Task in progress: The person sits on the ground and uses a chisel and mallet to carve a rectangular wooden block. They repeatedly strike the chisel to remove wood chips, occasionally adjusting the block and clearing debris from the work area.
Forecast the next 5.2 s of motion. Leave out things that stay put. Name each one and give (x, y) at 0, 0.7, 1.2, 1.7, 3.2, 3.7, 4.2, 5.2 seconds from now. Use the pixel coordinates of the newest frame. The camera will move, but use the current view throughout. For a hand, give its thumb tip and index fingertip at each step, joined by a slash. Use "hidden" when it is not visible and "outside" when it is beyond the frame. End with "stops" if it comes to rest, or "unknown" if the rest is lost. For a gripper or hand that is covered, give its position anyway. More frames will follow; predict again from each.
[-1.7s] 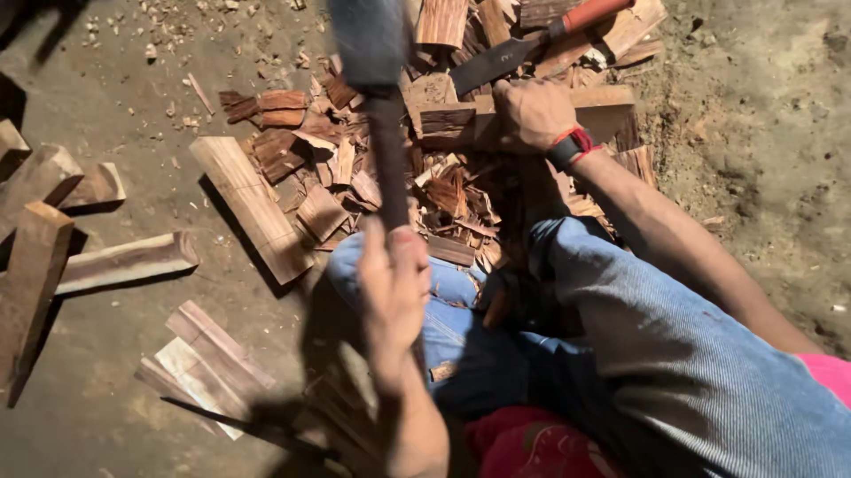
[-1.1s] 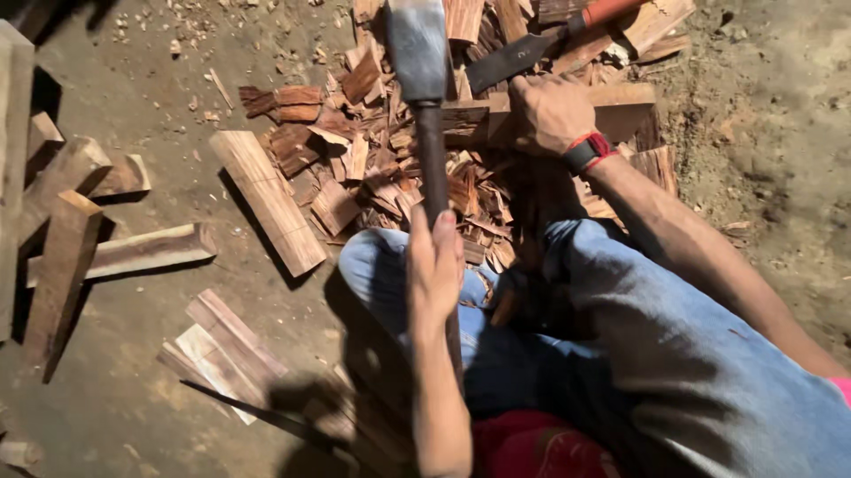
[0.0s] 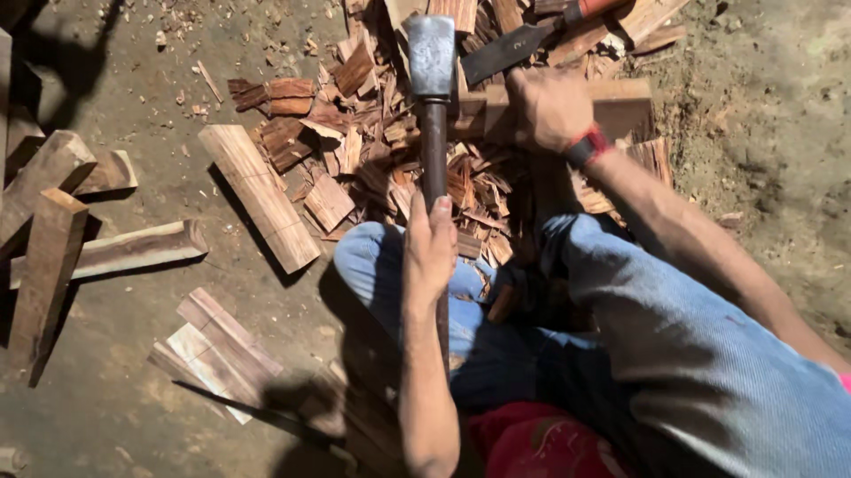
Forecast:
metal-headed adze with dark wooden handle: (435, 173) (404, 153) (427, 170) (431, 165) (292, 120) (401, 141) (412, 211) (392, 141)
left hand: (438, 190)/(445, 197) (413, 190)/(424, 186) (431, 197)/(442, 201) (433, 201)/(440, 205) (369, 235)/(392, 210) (415, 207)/(429, 206) (417, 221)/(432, 225) (419, 217)/(433, 209)
right hand: (531, 106)/(515, 73) (524, 116)/(515, 71) (525, 120)/(513, 73) (525, 113)/(513, 69) (526, 108)/(508, 69) (513, 100)/(508, 69) (504, 113)/(512, 57) (530, 140)/(531, 72)

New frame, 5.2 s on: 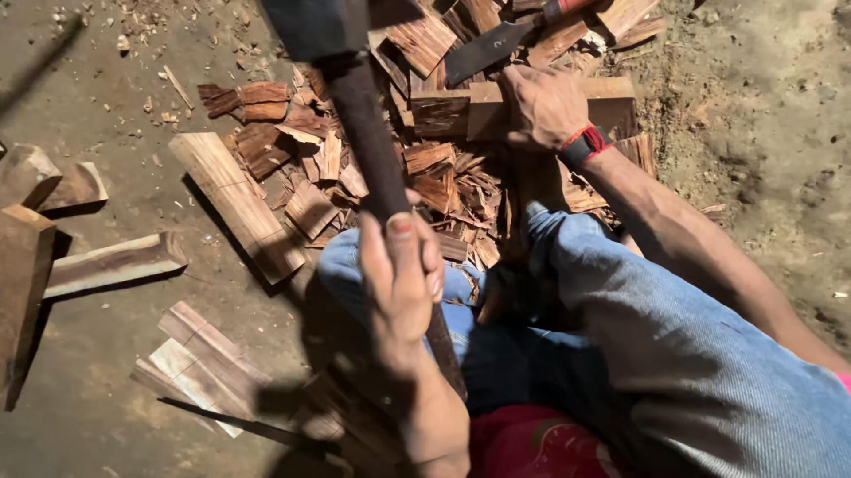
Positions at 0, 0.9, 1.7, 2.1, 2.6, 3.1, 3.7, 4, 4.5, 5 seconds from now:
metal-headed adze with dark wooden handle: (372, 146) (410, 156) (374, 130) (390, 126) (404, 131) (423, 149) (399, 137) (430, 159) (406, 140) (364, 161)
left hand: (404, 223)/(418, 214) (432, 195)/(440, 200) (410, 225)/(423, 206) (416, 230)/(427, 214) (430, 210)/(438, 205) (438, 207)/(447, 201) (422, 217)/(437, 211) (445, 202)/(448, 200) (427, 208)/(440, 203) (389, 221)/(404, 220)
right hand: (513, 136)/(512, 67) (509, 142)/(508, 70) (504, 141)/(504, 70) (504, 141)/(506, 71) (503, 133)/(505, 71) (507, 118)/(503, 70) (510, 118)/(505, 72) (507, 116)/(505, 66) (512, 109)/(505, 67) (501, 123)/(502, 58)

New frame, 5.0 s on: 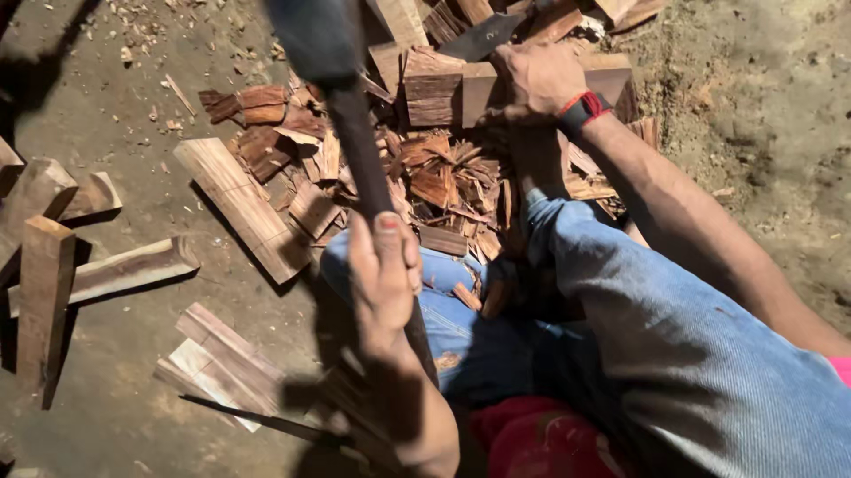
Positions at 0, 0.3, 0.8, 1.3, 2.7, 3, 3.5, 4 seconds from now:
metal-headed adze with dark wooden handle: (362, 159) (413, 200) (382, 156) (416, 145) (417, 168) (361, 134) (353, 124) (367, 133)
left hand: (389, 218)/(404, 217) (423, 220)/(434, 226) (396, 217)/(409, 208) (425, 192)/(432, 197) (425, 190)/(434, 187) (385, 215)/(401, 188) (383, 221)/(397, 196) (389, 211)/(406, 199)
right hand: (503, 113)/(502, 47) (502, 108)/(493, 41) (503, 124)/(502, 60) (507, 107)/(505, 69) (503, 123)/(504, 72) (501, 126)/(502, 72) (502, 128)/(503, 65) (502, 126)/(504, 62)

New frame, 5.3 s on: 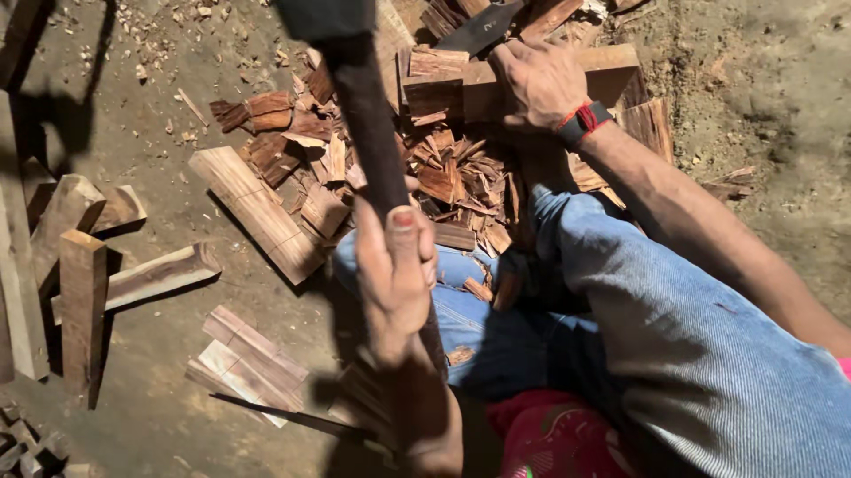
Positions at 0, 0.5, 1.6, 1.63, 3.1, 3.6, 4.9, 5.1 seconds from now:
metal-headed adze with dark wooden handle: (375, 139) (359, 136) (375, 136) (375, 135) (405, 197) (411, 190) (436, 157) (402, 149)
left hand: (404, 211)/(415, 193) (393, 210)/(404, 194) (403, 206)/(414, 195) (403, 205)/(414, 193) (412, 218)/(425, 223) (419, 214)/(433, 216) (448, 188)/(454, 196) (426, 211)/(435, 209)
right hand: (506, 120)/(504, 59) (507, 115)/(507, 56) (510, 115)/(509, 52) (510, 115)/(509, 53) (499, 91)/(502, 32) (496, 88)/(496, 56) (501, 108)/(499, 47) (503, 114)/(504, 56)

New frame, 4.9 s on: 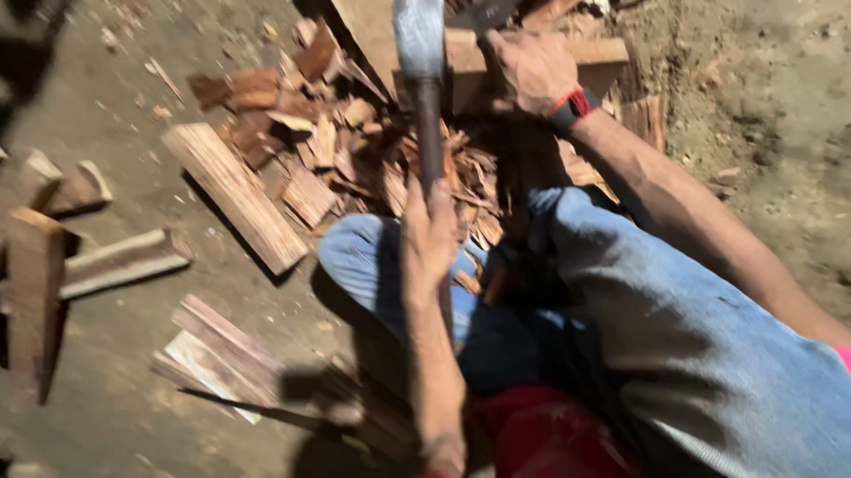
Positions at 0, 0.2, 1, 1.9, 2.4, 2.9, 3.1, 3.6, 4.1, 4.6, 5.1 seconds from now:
metal-headed adze with dark wooden handle: (429, 146) (398, 135) (426, 166) (385, 141) (401, 189) (392, 191) (395, 187) (400, 184) (417, 181) (357, 139) (337, 124)
rectangular wooden block with notched end: (512, 77) (510, 79) (510, 75) (511, 78) (507, 74) (517, 34) (509, 55) (509, 75) (517, 75) stops
left hand: (441, 179)/(446, 187) (420, 201)/(428, 199) (440, 183)/(448, 180) (398, 187)/(407, 195) (408, 213)/(421, 216) (400, 209)/(413, 215) (404, 206)/(415, 212) (412, 204)/(418, 214) (424, 204)/(437, 198) (384, 202)/(400, 189) (369, 199)/(389, 185)
right hand: (493, 102)/(494, 39) (495, 107)/(498, 49) (490, 101)/(488, 35) (496, 100)/(496, 41) (480, 80)/(498, 32) (502, 50)/(476, 15) (484, 89)/(479, 31) (503, 88)/(491, 19) (507, 81)/(489, 34) (504, 82)/(496, 42) (501, 91)/(497, 40)

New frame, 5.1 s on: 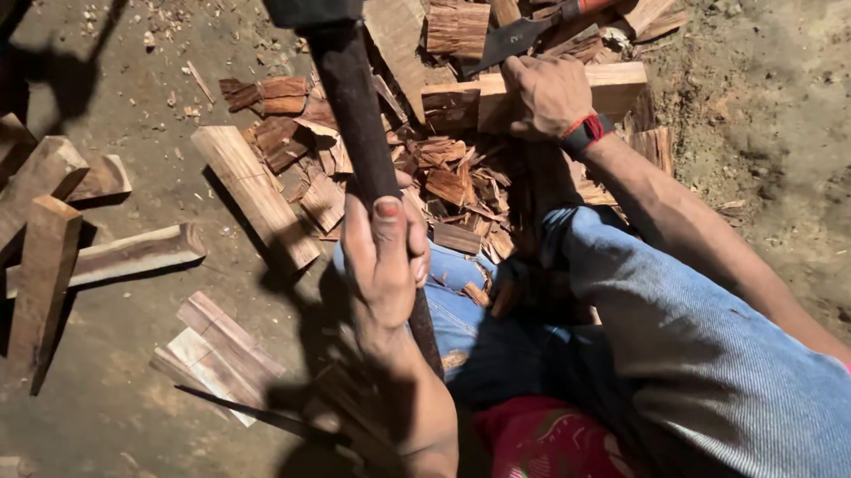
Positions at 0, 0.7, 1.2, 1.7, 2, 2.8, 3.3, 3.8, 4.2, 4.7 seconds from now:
metal-headed adze with dark wooden handle: (363, 133) (427, 158) (430, 153) (422, 151) (362, 138) (421, 152) (365, 132) (327, 133) (421, 176) (424, 180)
left hand: (388, 206)/(407, 194) (431, 191)/(441, 187) (435, 186)/(447, 190) (428, 189)/(442, 194) (387, 210)/(408, 199) (426, 188)/(440, 190) (393, 203)/(408, 196) (366, 210)/(390, 198) (428, 207)/(438, 215) (433, 207)/(444, 207)

